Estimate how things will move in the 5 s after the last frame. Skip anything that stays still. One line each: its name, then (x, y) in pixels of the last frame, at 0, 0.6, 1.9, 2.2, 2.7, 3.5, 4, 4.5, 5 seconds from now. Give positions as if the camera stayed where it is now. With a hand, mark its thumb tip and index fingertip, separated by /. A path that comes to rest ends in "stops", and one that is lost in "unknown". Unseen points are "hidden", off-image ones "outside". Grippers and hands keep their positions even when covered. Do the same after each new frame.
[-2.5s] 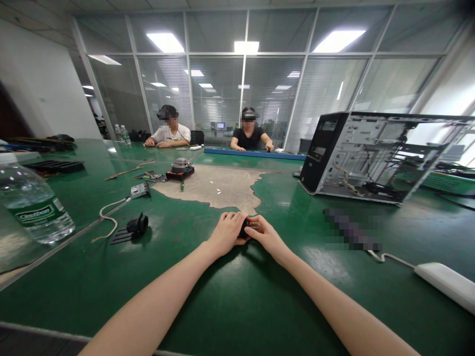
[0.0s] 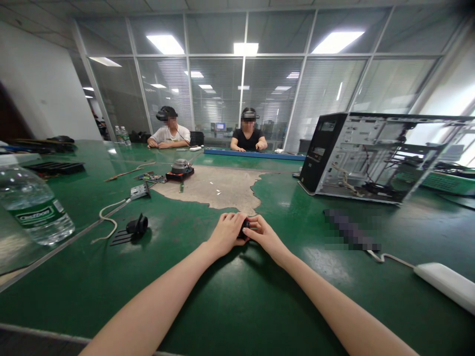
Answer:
small black ring cap: (248, 227) (247, 228) (247, 228) (259, 226) (248, 227) stops
right hand: (245, 230)/(247, 223) (246, 228)/(246, 223) (246, 228)/(247, 222) (257, 221)/(257, 218) (245, 231)/(246, 223) (246, 230)/(247, 223) (246, 231)/(248, 223) (246, 227)/(246, 222) (247, 225)/(246, 223)

